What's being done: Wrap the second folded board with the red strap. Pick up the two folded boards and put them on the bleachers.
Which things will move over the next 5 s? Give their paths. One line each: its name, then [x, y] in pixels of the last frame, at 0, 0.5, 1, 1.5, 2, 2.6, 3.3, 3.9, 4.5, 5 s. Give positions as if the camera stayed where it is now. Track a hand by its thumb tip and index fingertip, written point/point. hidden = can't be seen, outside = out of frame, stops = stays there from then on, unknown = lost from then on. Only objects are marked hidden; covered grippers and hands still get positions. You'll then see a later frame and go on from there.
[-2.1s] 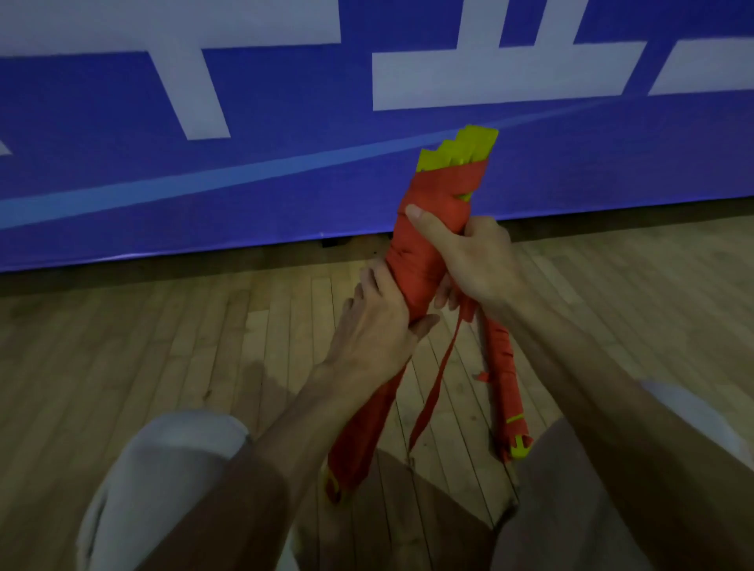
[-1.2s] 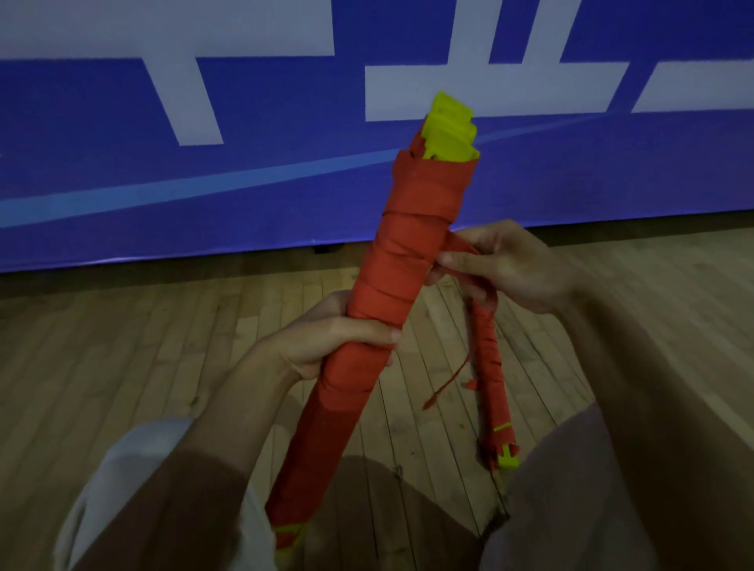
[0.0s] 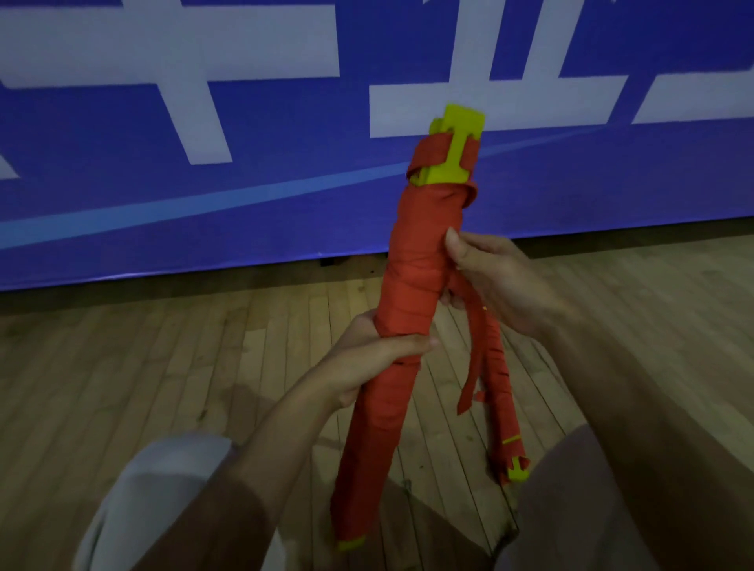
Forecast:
folded yellow board bundle wrapped in red strap: [404, 318] [388, 325] [422, 308] [384, 308] [413, 314] [400, 315] [428, 301] [402, 356] [427, 376] [418, 407]
left hand: [440, 346]/[427, 333] [419, 342]/[372, 308] [456, 360]/[445, 331] [408, 329]/[369, 304] [433, 341]/[401, 294] [433, 335]/[419, 322] [433, 315]/[400, 268] [439, 329]/[431, 333] [453, 332]/[444, 348] [438, 372]/[436, 383]
right hand: [441, 223]/[423, 261] [400, 261]/[410, 280] [430, 245]/[431, 253] [401, 259]/[396, 281] [410, 241]/[420, 255] [444, 226]/[439, 259] [440, 218]/[432, 227] [424, 250]/[421, 262] [463, 301]/[449, 319] [476, 393]/[514, 398]

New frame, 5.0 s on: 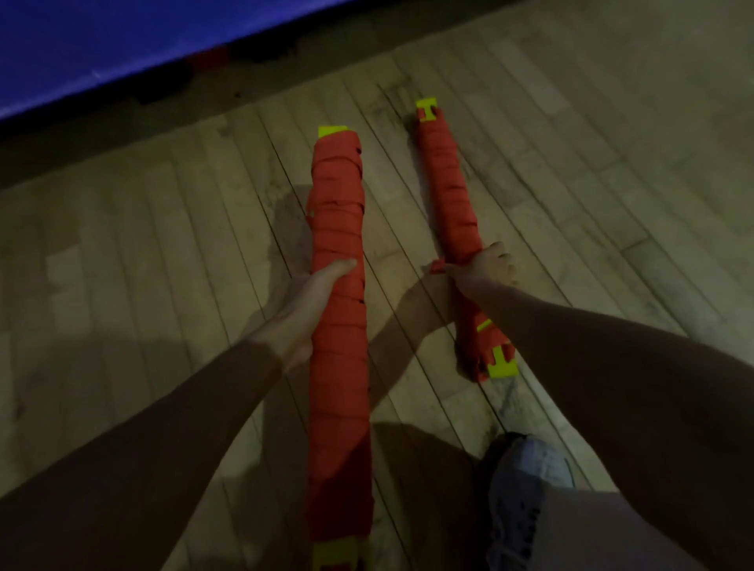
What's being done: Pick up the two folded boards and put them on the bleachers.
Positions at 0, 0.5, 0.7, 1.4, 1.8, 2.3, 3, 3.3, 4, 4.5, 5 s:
folded yellow board bundle wrapped in red strap: [339, 330] [299, 337] [236, 340] outside hidden hidden hidden hidden hidden hidden hidden
folded yellow board bundle wrapped in red strap: [461, 235] [415, 259] [388, 267] hidden hidden hidden hidden hidden hidden hidden hidden
left hand: [360, 264]/[363, 279] [313, 267]/[317, 280] [246, 259]/[255, 272] outside unknown
right hand: [433, 265]/[488, 256] [388, 294]/[402, 284] [359, 312]/[386, 272] outside unknown

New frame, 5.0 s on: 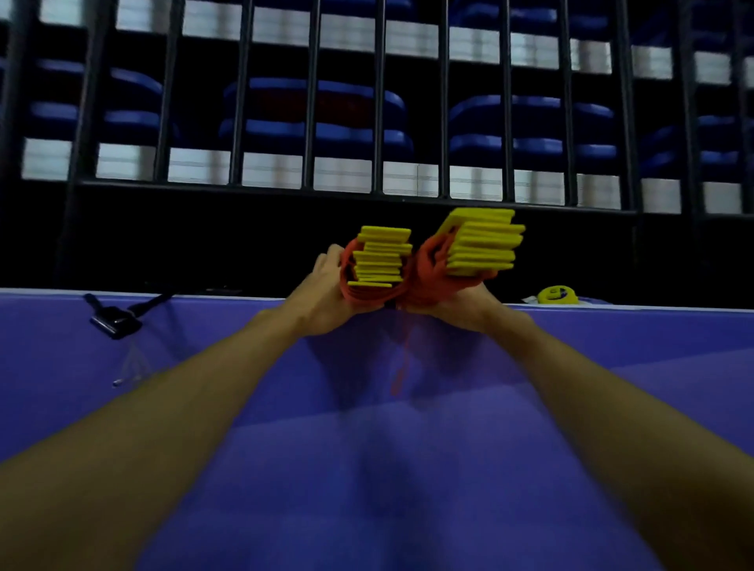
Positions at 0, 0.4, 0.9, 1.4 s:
folded yellow board bundle wrapped in red strap: [450, 261] [457, 270] [438, 279] [421, 282]
left hand: [389, 300]/[370, 251] [383, 324]/[364, 230] [390, 282]/[380, 246] [383, 260]/[391, 241]
right hand: [399, 323]/[415, 278] [423, 290]/[427, 274] [417, 313]/[442, 241] [422, 278]/[419, 260]

